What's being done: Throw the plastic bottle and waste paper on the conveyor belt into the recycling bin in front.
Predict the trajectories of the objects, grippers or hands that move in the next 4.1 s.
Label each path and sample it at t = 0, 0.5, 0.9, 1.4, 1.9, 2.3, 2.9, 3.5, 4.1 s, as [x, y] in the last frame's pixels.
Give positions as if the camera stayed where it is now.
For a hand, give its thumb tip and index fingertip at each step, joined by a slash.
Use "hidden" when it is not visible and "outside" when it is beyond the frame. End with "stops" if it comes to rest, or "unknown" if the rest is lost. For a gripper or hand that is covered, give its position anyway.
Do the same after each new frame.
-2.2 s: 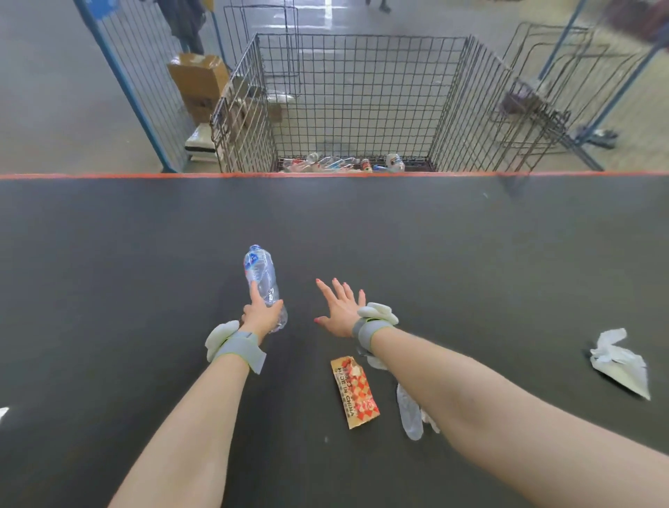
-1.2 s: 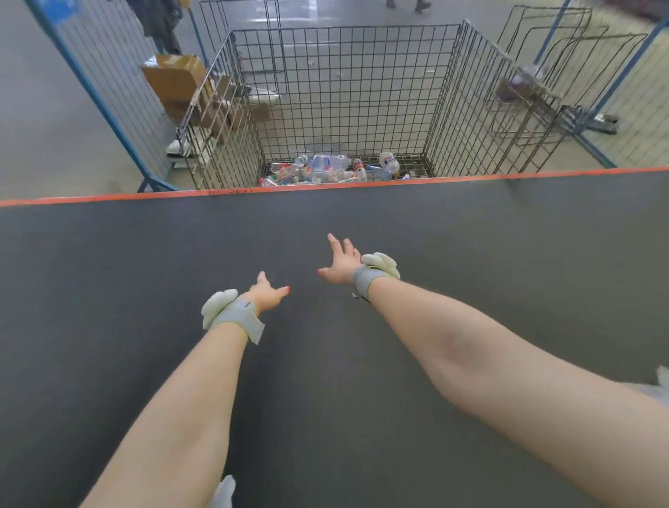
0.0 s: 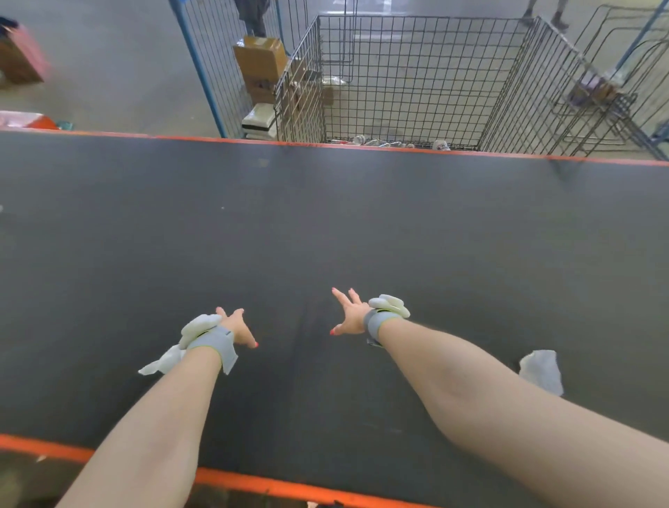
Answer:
clear bottle with red label and red neck ring: hidden [1, 299] [1, 299] [1, 299] [202, 319] [291, 239] [374, 90] hidden hidden
left hand: [256, 343]/[239, 308] [255, 340]/[243, 308] [245, 309]/[225, 287] [219, 347]/[198, 312] [207, 350]/[210, 314] [300, 271]/[277, 271] [368, 104]/[360, 123] [312, 254]/[289, 235] [275, 316]/[253, 293]
right hand: [334, 332]/[335, 289] [333, 325]/[325, 283] [316, 310]/[320, 273] [311, 319]/[314, 284] [306, 315]/[306, 281] [348, 286]/[352, 253] [390, 152]/[401, 132] [360, 253]/[371, 230] [355, 308]/[368, 279]

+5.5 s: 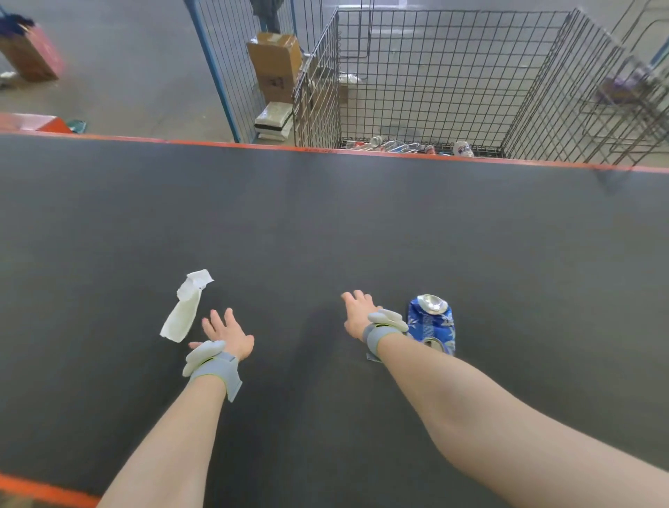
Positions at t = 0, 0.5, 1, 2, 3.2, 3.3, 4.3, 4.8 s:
red-capped water bottle with red and white label: hidden hidden hidden [53, 332] [335, 259] [365, 233] hidden hidden
left hand: [247, 336]/[224, 308] [254, 342]/[262, 328] [273, 342]/[260, 313] [237, 372]/[211, 333] [342, 263]/[332, 266] [368, 232]/[358, 240] [325, 284]/[296, 267] [301, 332]/[261, 305]
right hand: [351, 319]/[346, 299] [343, 319]/[335, 289] [362, 347]/[349, 325] [339, 345]/[331, 306] [398, 288]/[396, 254] [404, 262]/[413, 232] [392, 286]/[402, 258] [389, 352]/[406, 310]

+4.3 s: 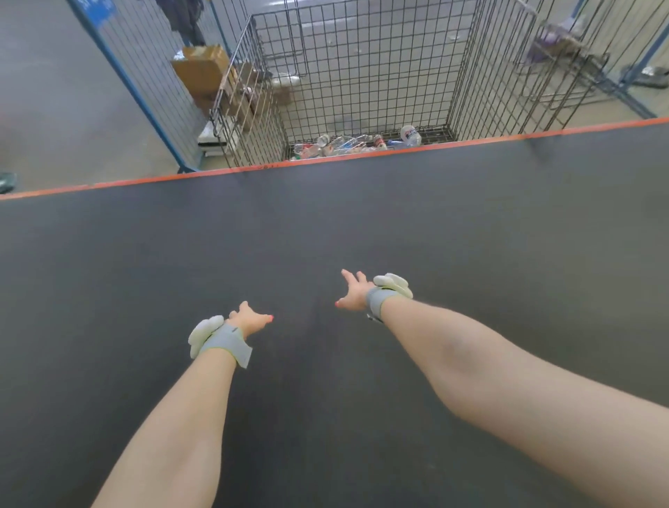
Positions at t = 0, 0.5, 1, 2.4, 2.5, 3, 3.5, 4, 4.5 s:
clear purple-tinted bottle: hidden outside outside [308, 394] [322, 331] [330, 125] hidden hidden hidden
yellow plastic bottle: hidden hidden hidden hidden hidden hidden hidden [48, 468] [174, 418]
left hand: [270, 316]/[238, 302] [250, 374]/[205, 353] [243, 380]/[184, 346] [270, 334]/[256, 316] [282, 306]/[268, 290] [301, 232]/[284, 222] [310, 311]/[279, 283] [305, 363]/[270, 329] [206, 389]/[199, 370]
right hand: [339, 304]/[347, 270] [345, 375]/[359, 324] [316, 380]/[324, 310] [322, 336]/[341, 300] [331, 305]/[354, 277] [321, 166]/[351, 160] [341, 309]/[362, 271] [356, 355]/[376, 309] [289, 405]/[311, 357]

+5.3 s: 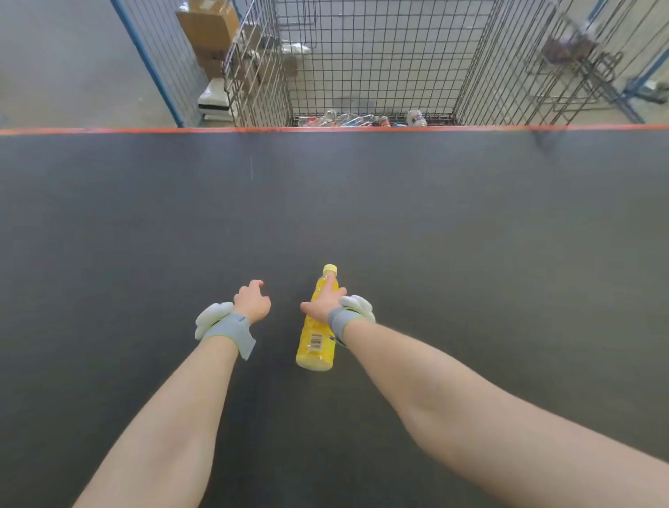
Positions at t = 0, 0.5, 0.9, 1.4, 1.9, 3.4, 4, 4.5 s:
yellow plastic bottle: [319, 322] [350, 109] [353, 98] hidden hidden hidden hidden hidden
blue-capped bottle with colorful label: hidden hidden hidden [45, 330] [45, 330] [312, 101] hidden hidden
left hand: [264, 296]/[258, 283] [296, 196]/[286, 186] [305, 233]/[285, 216] [298, 284]/[272, 259] [257, 341]/[226, 305] [307, 131]/[296, 159] [279, 290]/[252, 268] [216, 338]/[199, 315]
right hand: [302, 305]/[331, 274] [348, 103]/[378, 103] [331, 206]/[352, 184] [340, 284]/[354, 246] [323, 331]/[338, 284] [328, 149]/[343, 136] [323, 299]/[333, 265] [299, 346]/[310, 301]

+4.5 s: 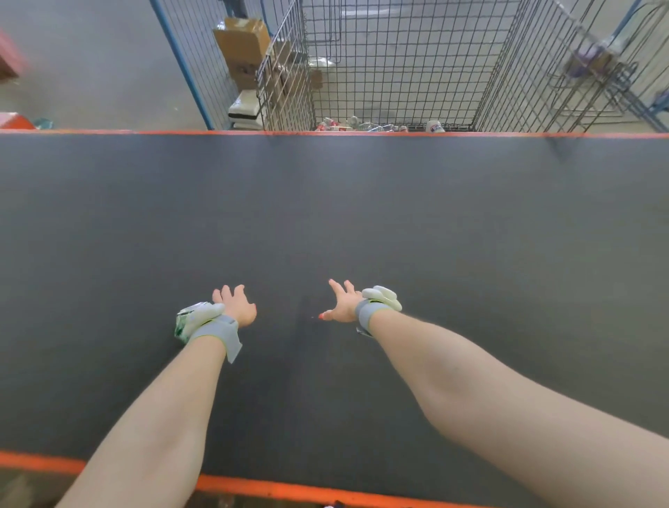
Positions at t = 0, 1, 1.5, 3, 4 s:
white-capped water bottle with blue label: hidden hidden hidden [63, 357] [274, 365]
left hand: [249, 303]/[235, 284] [267, 289]/[247, 271] [255, 295]/[234, 273] [287, 269]/[265, 250] [217, 328]/[202, 315]
right hand: [321, 316]/[333, 279] [318, 310]/[317, 268] [316, 302]/[313, 266] [341, 280]/[347, 241] [263, 383]/[265, 328]

